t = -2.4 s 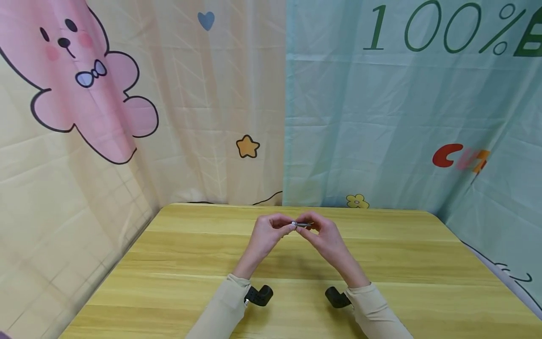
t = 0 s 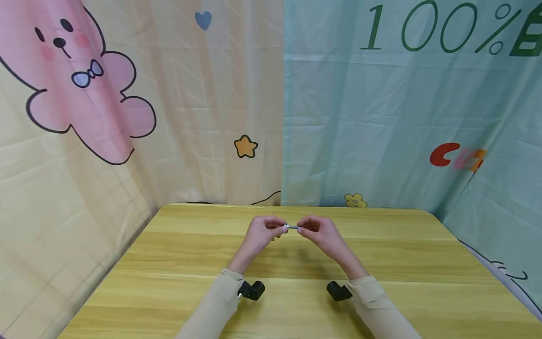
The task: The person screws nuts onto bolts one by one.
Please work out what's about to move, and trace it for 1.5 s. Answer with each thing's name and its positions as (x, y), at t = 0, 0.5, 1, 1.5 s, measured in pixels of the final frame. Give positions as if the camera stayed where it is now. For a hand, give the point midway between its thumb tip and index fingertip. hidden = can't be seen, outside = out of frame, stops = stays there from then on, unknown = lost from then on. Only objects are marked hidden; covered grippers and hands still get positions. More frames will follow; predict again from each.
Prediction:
silver metal bolt: (292, 227) (290, 235) (289, 241) (289, 244)
small silver hex nut: (286, 227) (285, 235) (284, 241) (284, 244)
left hand: (286, 229) (284, 238) (282, 243) (282, 245)
right hand: (295, 230) (294, 237) (292, 243) (292, 245)

